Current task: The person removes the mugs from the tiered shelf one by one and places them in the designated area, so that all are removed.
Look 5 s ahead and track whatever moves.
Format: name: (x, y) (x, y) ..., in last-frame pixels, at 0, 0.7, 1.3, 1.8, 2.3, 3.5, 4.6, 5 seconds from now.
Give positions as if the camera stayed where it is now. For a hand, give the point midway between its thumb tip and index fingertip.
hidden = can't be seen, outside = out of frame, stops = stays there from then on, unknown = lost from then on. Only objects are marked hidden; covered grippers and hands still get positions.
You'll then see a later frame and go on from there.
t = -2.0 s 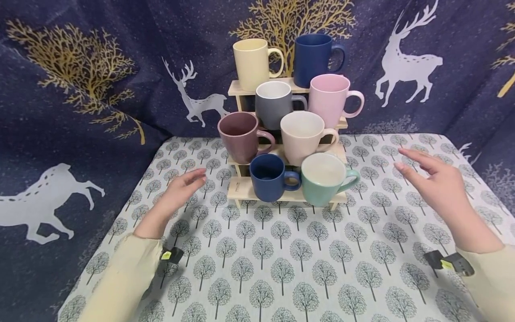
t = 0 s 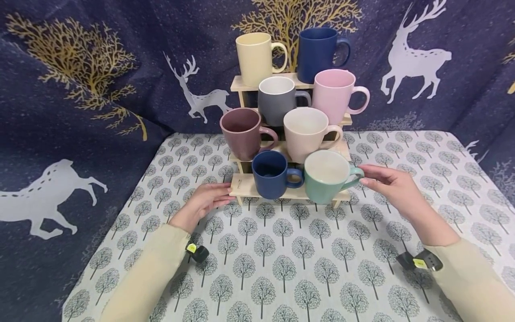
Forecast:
mint green mug: (327, 176) (327, 176) (327, 176) (333, 176) (364, 168) (416, 120) (435, 117) (434, 121)
right hand: (358, 173) (357, 175) (356, 175) (364, 177) (402, 173) (457, 127) (462, 127) (456, 131)

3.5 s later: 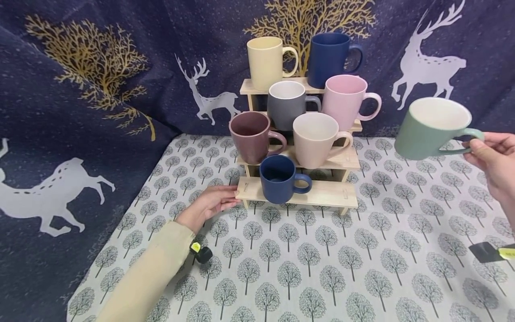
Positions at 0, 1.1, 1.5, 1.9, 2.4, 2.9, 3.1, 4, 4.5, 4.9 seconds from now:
mint green mug: (430, 128) (449, 125) (448, 129) (442, 136) stops
right hand: (473, 137) (477, 136) (471, 139) (463, 145) (463, 149) (463, 150) (461, 150) (457, 146) (468, 143) unknown

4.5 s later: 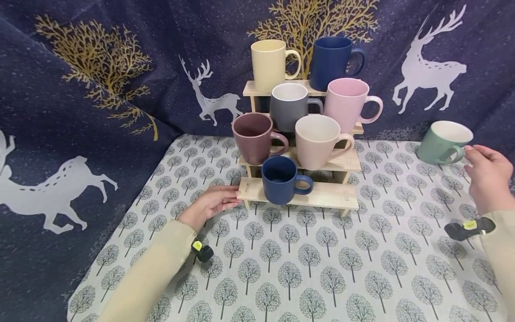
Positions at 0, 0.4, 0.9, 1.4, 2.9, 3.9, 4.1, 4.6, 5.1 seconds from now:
small navy blue mug: (279, 180) (279, 180) (279, 180) (279, 180) (279, 179) (279, 180) (281, 181) (287, 190) (307, 195)

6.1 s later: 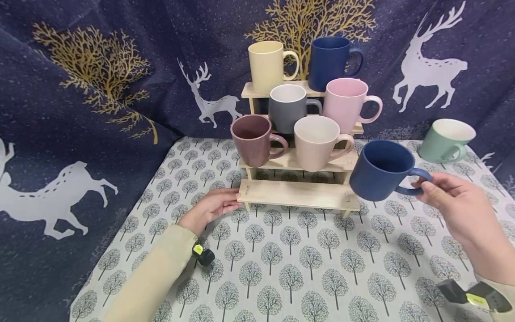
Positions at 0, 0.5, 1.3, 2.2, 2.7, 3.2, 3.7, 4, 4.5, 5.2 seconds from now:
small navy blue mug: (381, 170) (397, 151) (399, 138) (398, 137) stops
right hand: (420, 182) (433, 162) (426, 148) (419, 145) (416, 144) (413, 145) (412, 147) (410, 148) (407, 150) (405, 149)

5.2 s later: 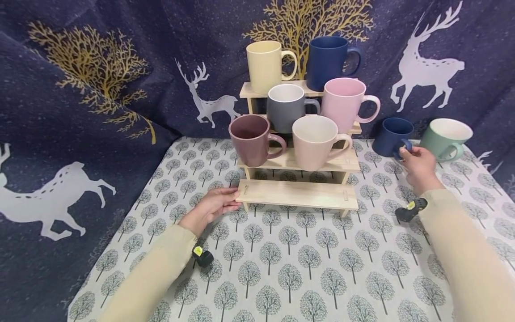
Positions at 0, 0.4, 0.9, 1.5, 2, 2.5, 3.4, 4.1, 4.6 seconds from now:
pale beige mug: (315, 142) (315, 142) (315, 142) (315, 142) (315, 142) (315, 142) (320, 147) (337, 151) (360, 150)
right hand: (403, 149) (413, 143) (406, 143) (368, 151) (349, 145) (345, 142) (352, 148) (372, 154) (398, 154)

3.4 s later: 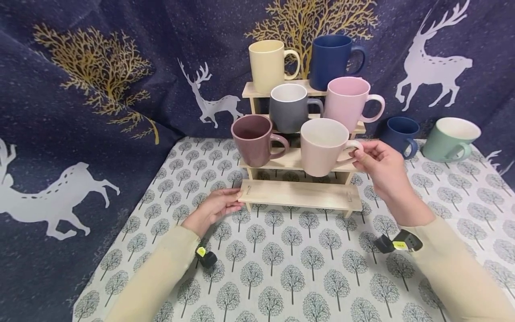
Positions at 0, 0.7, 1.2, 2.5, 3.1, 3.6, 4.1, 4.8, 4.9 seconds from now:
pale beige mug: (323, 147) (341, 151) (363, 150) (397, 150) (380, 147) (374, 140) (370, 140) stops
right hand: (355, 149) (376, 154) (403, 154) (431, 160) (408, 154) (396, 147) (389, 147) (382, 146) (381, 146)

